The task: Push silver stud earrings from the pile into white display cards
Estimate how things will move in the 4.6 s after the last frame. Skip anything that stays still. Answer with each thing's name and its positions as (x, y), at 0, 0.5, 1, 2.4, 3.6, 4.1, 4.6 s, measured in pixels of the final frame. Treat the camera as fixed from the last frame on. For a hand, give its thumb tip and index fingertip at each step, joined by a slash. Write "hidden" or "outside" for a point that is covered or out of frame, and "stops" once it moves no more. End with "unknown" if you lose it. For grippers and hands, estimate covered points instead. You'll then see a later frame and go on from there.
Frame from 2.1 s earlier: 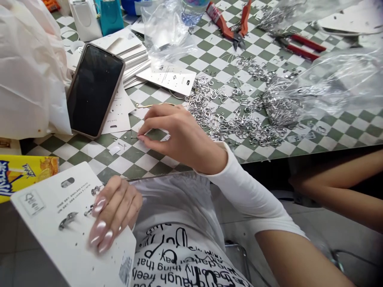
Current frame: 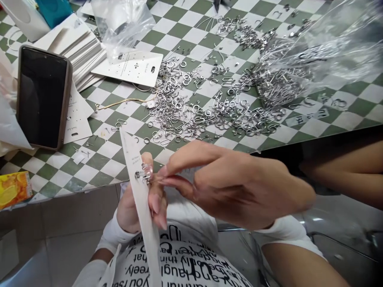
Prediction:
white earring display card: (135, 195) (141, 171) (146, 164) (150, 167) (151, 167) (151, 171) (148, 170)
tiny silver earring piece: (152, 164) (155, 147) (154, 144) (157, 154) (161, 152) (160, 154) (156, 155)

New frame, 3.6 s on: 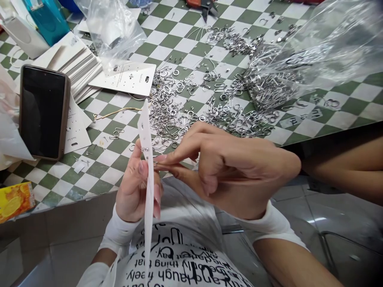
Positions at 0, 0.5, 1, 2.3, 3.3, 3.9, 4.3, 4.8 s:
left hand: (143, 157)/(149, 137) (144, 158)/(148, 136) (142, 162)/(147, 135) (154, 159)/(152, 138) (146, 161)/(150, 138) stops
right hand: (167, 164)/(216, 194) (168, 165)/(215, 195) (165, 168)/(211, 191) (176, 165)/(197, 189) (166, 172)/(170, 170) (164, 169)/(170, 165) (162, 170)/(169, 165) (162, 168)/(168, 170)

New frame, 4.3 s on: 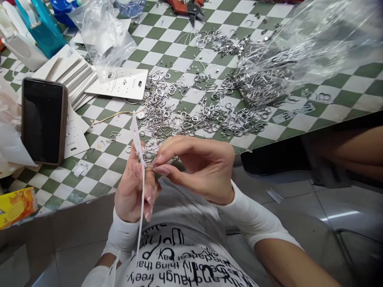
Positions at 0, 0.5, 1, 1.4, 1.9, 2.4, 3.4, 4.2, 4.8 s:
white earring display card: (143, 177) (143, 177) (144, 177) (147, 182) (119, 188) (104, 179) (110, 177) (101, 180) (106, 177)
tiny silver earring piece: hidden hidden hidden hidden (153, 173) (152, 177) (151, 174) (130, 162) (129, 167)
left hand: (141, 163)/(146, 140) (142, 162)/(146, 138) (143, 164)/(147, 140) (141, 168)/(150, 157) (118, 168)/(123, 172) (111, 155)/(114, 169) (121, 160)/(122, 167) (114, 179)/(116, 161) (120, 179)/(119, 159)
right hand: (155, 170)/(158, 165) (154, 169)/(157, 170) (158, 169)/(159, 169) (167, 165)/(169, 160) (156, 176)/(158, 174) (157, 178)/(157, 177) (160, 175)/(162, 183) (140, 158)/(155, 175) (133, 170)/(175, 182)

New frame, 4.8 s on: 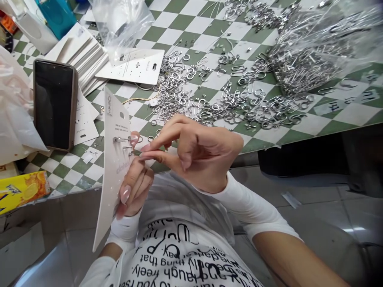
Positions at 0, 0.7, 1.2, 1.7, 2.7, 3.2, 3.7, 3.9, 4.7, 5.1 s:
white earring display card: (114, 163) (127, 164) (130, 165) (138, 164) (139, 162) (139, 164) (132, 166) (132, 165) (133, 166) (142, 166)
left hand: (129, 166)/(128, 146) (138, 159)/(136, 136) (137, 158)/(136, 144) (132, 141)/(144, 138) (135, 140)/(145, 139) (135, 142)/(145, 140) (131, 148)/(143, 139) (132, 147)/(142, 135) (133, 146)/(143, 136) (136, 144)/(147, 137)
right hand: (143, 157)/(190, 172) (149, 157)/(190, 173) (149, 158)/(191, 174) (154, 155)/(194, 173) (149, 156)/(151, 161) (151, 156)/(151, 159) (153, 155)/(153, 155) (153, 156)/(153, 157) stops

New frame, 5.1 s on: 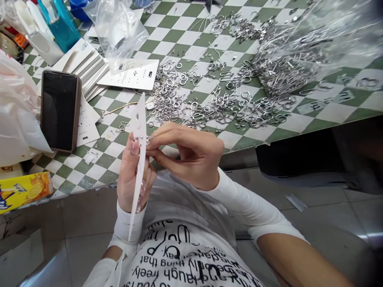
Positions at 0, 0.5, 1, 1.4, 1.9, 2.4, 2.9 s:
white earring display card: (140, 162) (132, 162) (146, 152) (160, 143) (172, 146) (173, 170) (176, 192)
right hand: (151, 151)/(148, 155) (151, 151)/(150, 153) (161, 148)/(157, 153) (178, 158)/(186, 167) (186, 160)/(190, 166) (184, 180)/(191, 181) (199, 200)/(198, 196)

